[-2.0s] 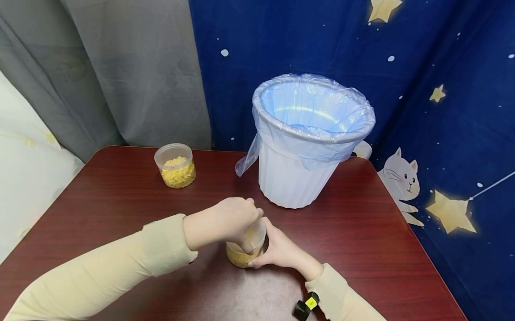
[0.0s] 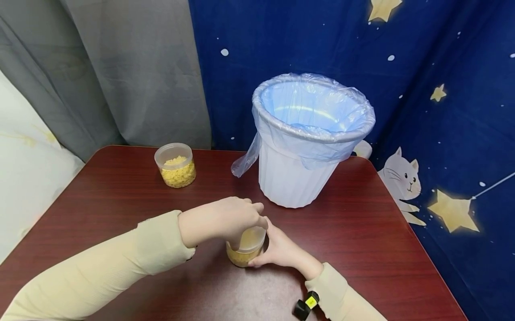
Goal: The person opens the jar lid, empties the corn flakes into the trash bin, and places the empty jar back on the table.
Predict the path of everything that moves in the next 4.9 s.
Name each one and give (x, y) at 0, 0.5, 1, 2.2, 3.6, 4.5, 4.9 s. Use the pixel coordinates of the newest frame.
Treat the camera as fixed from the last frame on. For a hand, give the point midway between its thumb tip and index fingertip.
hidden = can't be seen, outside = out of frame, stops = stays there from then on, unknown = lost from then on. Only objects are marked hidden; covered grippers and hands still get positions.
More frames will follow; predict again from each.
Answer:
left hand: (245, 241) (246, 240) (246, 239) (248, 234) (250, 230) (246, 241) (245, 241)

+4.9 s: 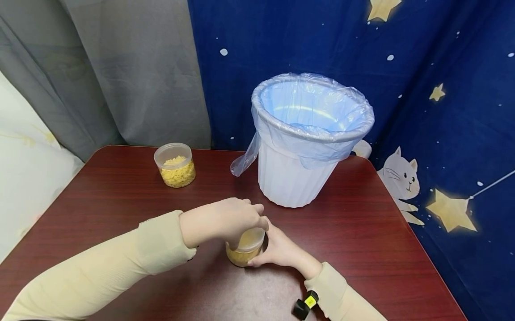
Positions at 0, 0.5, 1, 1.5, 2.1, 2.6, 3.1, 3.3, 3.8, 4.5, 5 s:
left hand: (244, 241) (245, 241) (248, 239) (248, 233) (250, 230) (248, 230) (249, 230) (249, 229) (253, 236) (247, 241) (247, 240)

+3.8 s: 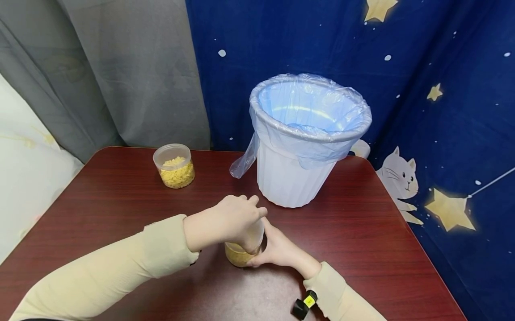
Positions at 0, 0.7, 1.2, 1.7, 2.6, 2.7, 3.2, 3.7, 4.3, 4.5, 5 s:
round translucent plastic lid: (245, 232) (245, 233) (245, 232) (245, 233) (245, 232) (245, 232) (245, 231) (245, 228) (242, 222) (239, 219) (228, 214)
left hand: (252, 236) (246, 241) (246, 240) (246, 240) (248, 236) (249, 235) (249, 229) (250, 227) (244, 222) (242, 220) (232, 213)

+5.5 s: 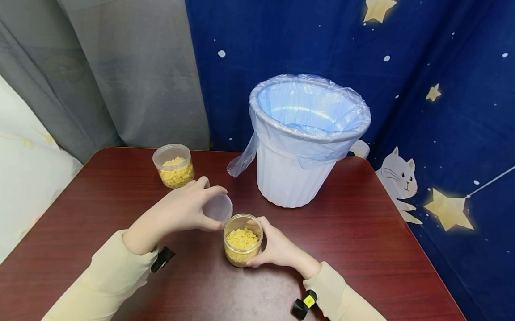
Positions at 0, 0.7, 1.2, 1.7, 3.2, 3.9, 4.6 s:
round translucent plastic lid: (215, 210) (202, 218) (200, 225) (198, 228) (194, 236) stops
left hand: (219, 211) (205, 219) (202, 225) (200, 229) (198, 239) stops

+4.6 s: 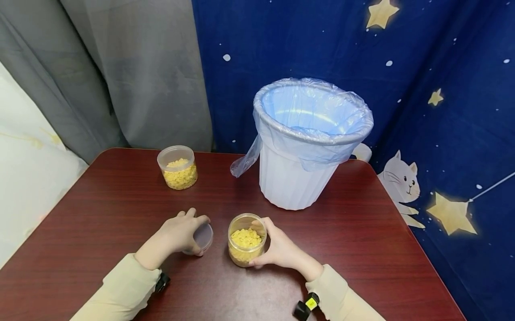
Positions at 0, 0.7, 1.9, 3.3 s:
clear plastic jar of corn flakes: (247, 240) (255, 232) (270, 216) (319, 163)
left hand: (200, 240) (203, 224) (215, 155) (248, 111)
right hand: (246, 245) (255, 235) (270, 222) (318, 169)

